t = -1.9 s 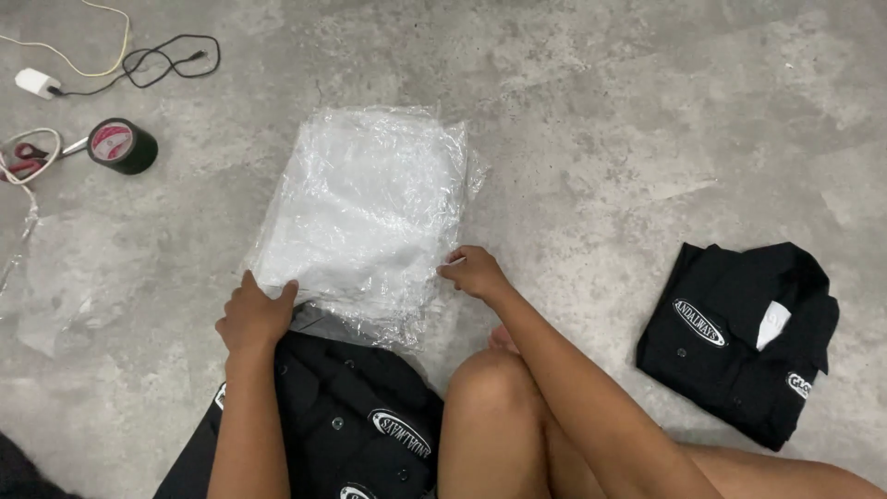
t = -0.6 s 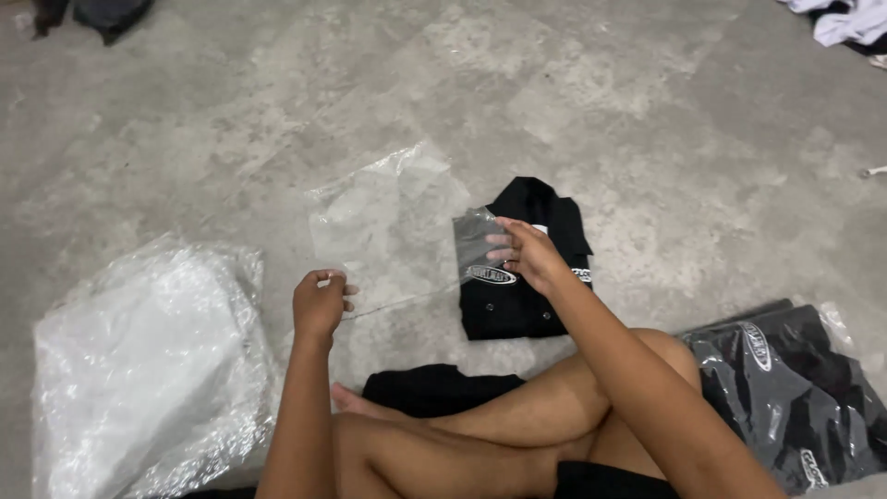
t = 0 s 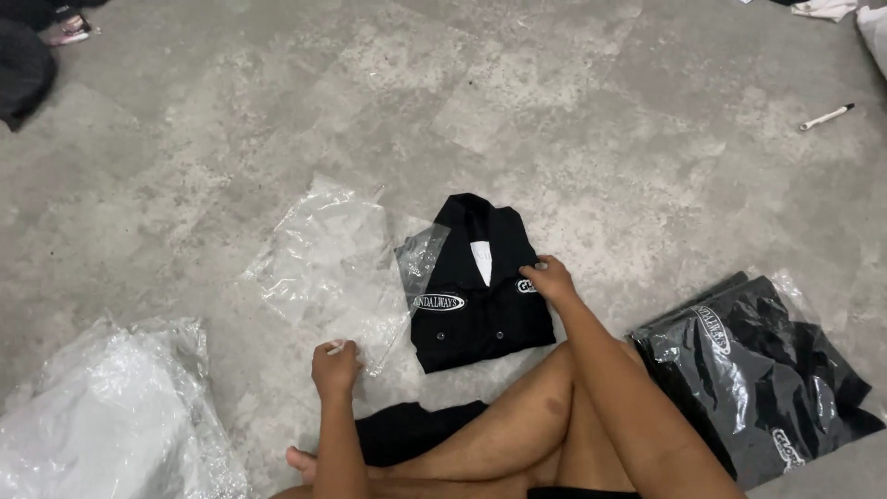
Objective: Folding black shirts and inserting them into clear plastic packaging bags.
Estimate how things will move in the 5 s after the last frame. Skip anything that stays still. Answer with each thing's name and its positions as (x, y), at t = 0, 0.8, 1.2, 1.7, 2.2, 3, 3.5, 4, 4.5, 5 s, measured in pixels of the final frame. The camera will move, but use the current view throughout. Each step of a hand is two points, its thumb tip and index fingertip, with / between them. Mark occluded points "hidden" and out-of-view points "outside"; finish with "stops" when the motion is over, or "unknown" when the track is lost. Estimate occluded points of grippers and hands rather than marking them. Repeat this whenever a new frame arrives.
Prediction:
folded black shirt with white logos: (475, 288) (499, 257) (503, 267) (498, 279) (491, 317) (502, 315) (503, 316) (470, 327) (436, 334) (427, 325)
clear plastic packaging bag: (346, 270) (319, 283) (314, 293) (315, 295) (315, 295) (315, 295) (313, 294) (335, 267) (347, 256) (336, 240)
left hand: (352, 343)/(328, 344) (367, 326)/(337, 319) (378, 327)/(350, 319) (445, 329)/(421, 323) (437, 320)/(438, 330) (422, 312)/(428, 313) (379, 332)/(380, 319) (387, 328)/(392, 309) (403, 322)/(410, 304) (412, 321)/(420, 306)
right hand: (525, 270)/(542, 258) (534, 261)/(547, 268) (478, 306)/(488, 320) (464, 250)/(472, 203) (474, 278)/(461, 266) (483, 342)/(468, 289) (488, 336)/(470, 287) (436, 319)/(417, 271) (410, 309)/(413, 259) (406, 316)/(416, 257)

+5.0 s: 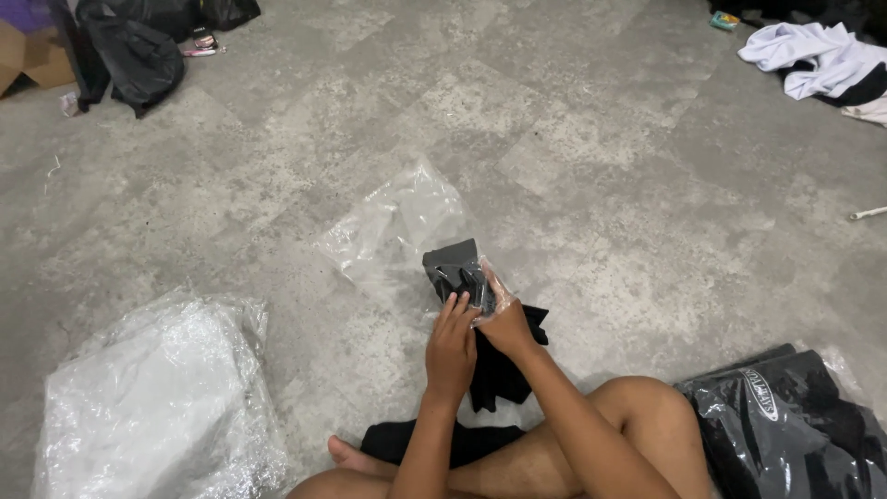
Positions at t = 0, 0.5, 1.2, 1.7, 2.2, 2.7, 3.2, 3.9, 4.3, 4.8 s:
folded black shirt with white logos: (485, 326) (461, 320) (480, 326) (488, 325) (490, 320) (491, 308) (498, 302) stops
clear plastic packaging bag: (407, 241) (420, 262) (448, 270) (459, 265) (443, 269) (433, 269) (426, 276) (421, 273) stops
left hand: (469, 322)/(479, 310) (403, 323)/(383, 328) (416, 325)/(414, 328) (422, 325)/(432, 326) (420, 331)/(437, 335) (432, 327)/(435, 333) (448, 336)/(446, 339) (447, 340)/(453, 345) (455, 347)/(466, 359) (479, 345)/(461, 329)
right hand: (464, 316)/(481, 266) (512, 333)/(540, 308) (511, 332)/(540, 339) (524, 339)/(514, 343) (520, 372)/(491, 363) (520, 365)/(523, 353) (511, 350)/(528, 350) (496, 347)/(510, 350) (506, 343)/(521, 352) (526, 348)/(527, 361)

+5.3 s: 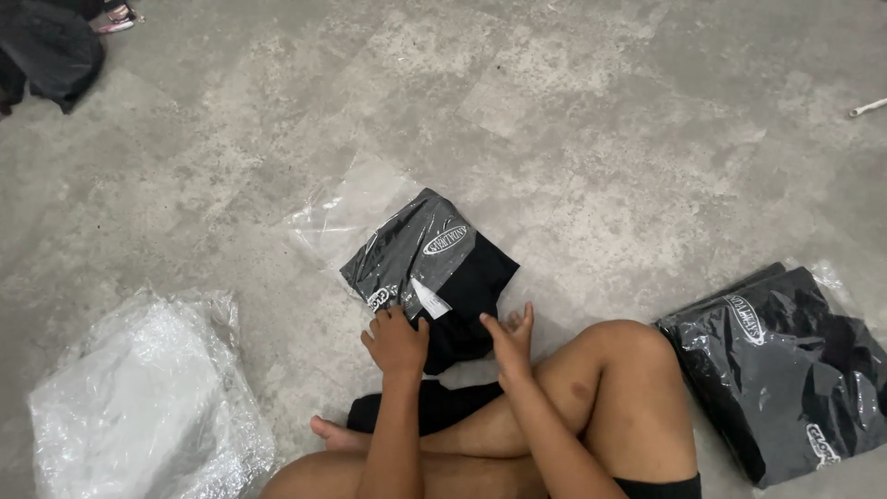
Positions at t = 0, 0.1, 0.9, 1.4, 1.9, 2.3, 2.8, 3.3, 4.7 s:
folded black shirt with white logos: (432, 277) (432, 277) (418, 306) (401, 299) (417, 289) (432, 290) (445, 276) (454, 265) (457, 248)
clear plastic packaging bag: (385, 233) (385, 233) (389, 248) (379, 251) (386, 246) (401, 244) (407, 240) stops
left hand: (423, 321)/(402, 313) (425, 321)/(403, 304) (436, 286)/(419, 254) (446, 277)/(444, 267) (446, 287)/(446, 284) (376, 307)/(376, 319) (384, 305)/(386, 304) (421, 304)/(425, 305) (433, 310)/(435, 308)
right hand: (478, 312)/(525, 307) (484, 298)/(527, 299) (467, 326)/(489, 270) (454, 321)/(439, 295) (466, 290)/(476, 270) (464, 296)/(479, 277) (509, 290)/(493, 294) (459, 317)/(469, 324) (472, 282)/(480, 284)

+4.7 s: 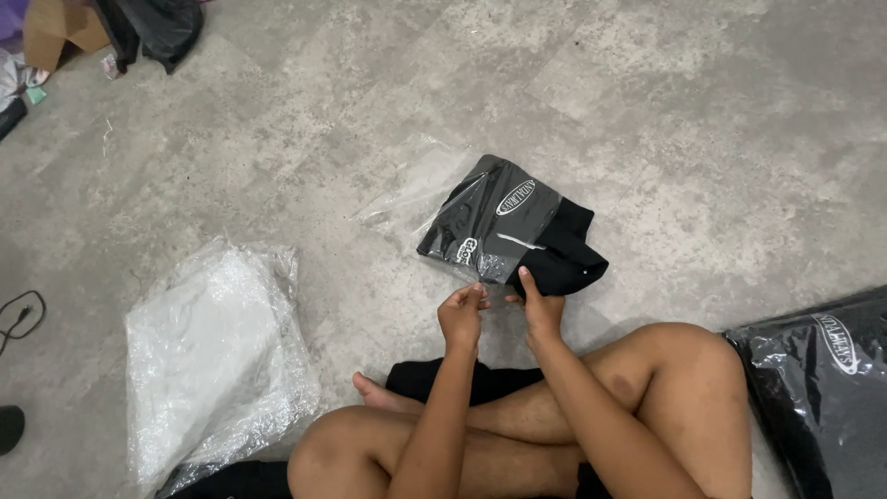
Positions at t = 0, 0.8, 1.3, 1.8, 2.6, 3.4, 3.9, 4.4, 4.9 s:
folded black shirt with white logos: (510, 229) (507, 227) (499, 226) (487, 228) (477, 229) (468, 225) (456, 226) (458, 245) (434, 243)
clear plastic packaging bag: (464, 211) (463, 211) (461, 202) (456, 210) (452, 212) (448, 210) (443, 216) (443, 233) (421, 232)
left hand: (478, 289)/(480, 287) (488, 284)/(458, 277) (496, 282)/(481, 276) (457, 276)/(461, 276) (450, 267)/(446, 271) (445, 269)/(455, 265) (461, 278)/(468, 277) (452, 280)/(399, 263) (504, 270)/(500, 248)
right hand: (522, 265)/(529, 269) (507, 267)/(527, 263) (536, 263)/(527, 263) (518, 279)/(510, 288) (501, 288)/(511, 286) (488, 296)/(514, 260) (491, 280)/(505, 259) (497, 289)/(521, 263) (480, 317)/(487, 280)

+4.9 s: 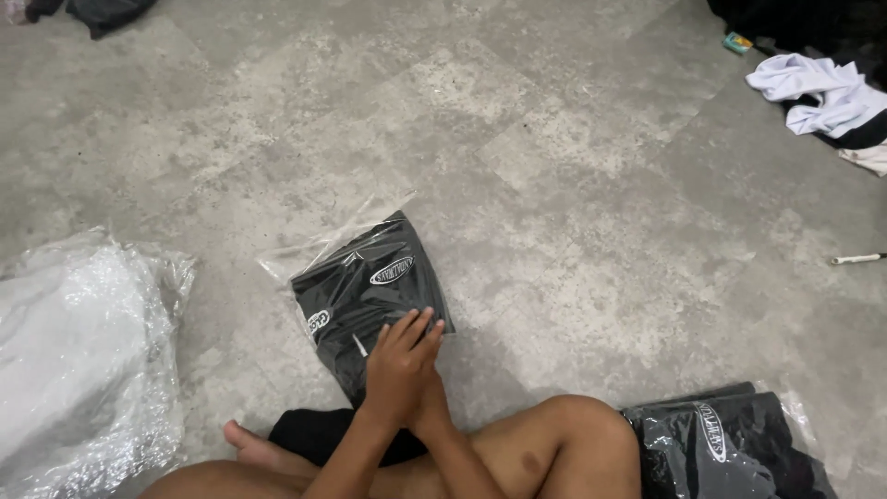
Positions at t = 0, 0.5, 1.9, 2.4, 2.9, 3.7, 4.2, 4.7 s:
folded black shirt with white logos: (373, 302) (394, 317) (443, 316) (421, 332) (447, 335) (427, 328) (455, 334) (491, 286)
clear plastic packaging bag: (363, 288) (387, 303) (443, 316) (423, 338) (449, 344) (429, 333) (456, 341) (492, 291)
left hand: (437, 346)/(439, 323) (366, 325)/(329, 324) (385, 349)/(391, 352) (337, 334)/(356, 339) (377, 331)/(399, 344) (492, 407)/(502, 385) (397, 340)/(397, 355) (434, 358)/(432, 353)
right hand: (399, 389)/(415, 351) (429, 362)/(426, 354) (473, 342)/(451, 344) (457, 363)/(447, 367) (463, 352)/(454, 359) (439, 367)/(452, 389) (476, 347)/(470, 354) (467, 321)/(492, 320)

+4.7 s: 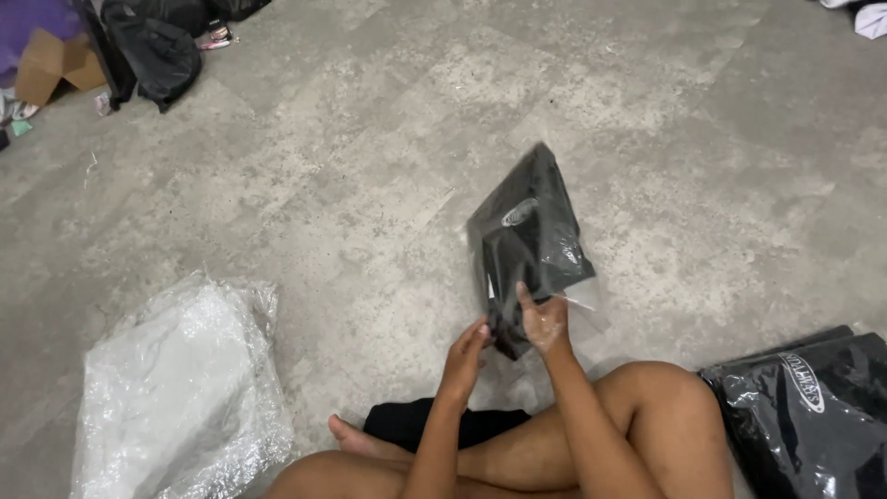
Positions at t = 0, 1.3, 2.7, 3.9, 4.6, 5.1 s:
folded black shirt with white logos: (527, 249) (466, 272) stops
clear plastic packaging bag: (529, 254) (469, 277) (466, 276) stops
left hand: (483, 328)/(481, 324) (438, 339)/(405, 322) (499, 357)/(492, 338) (498, 342)/(493, 343) stops
right hand: (511, 288)/(535, 282) (539, 302)/(550, 275) (516, 359)/(515, 347) (520, 337)/(519, 339) (517, 336)/(522, 335) (548, 331)/(548, 331)

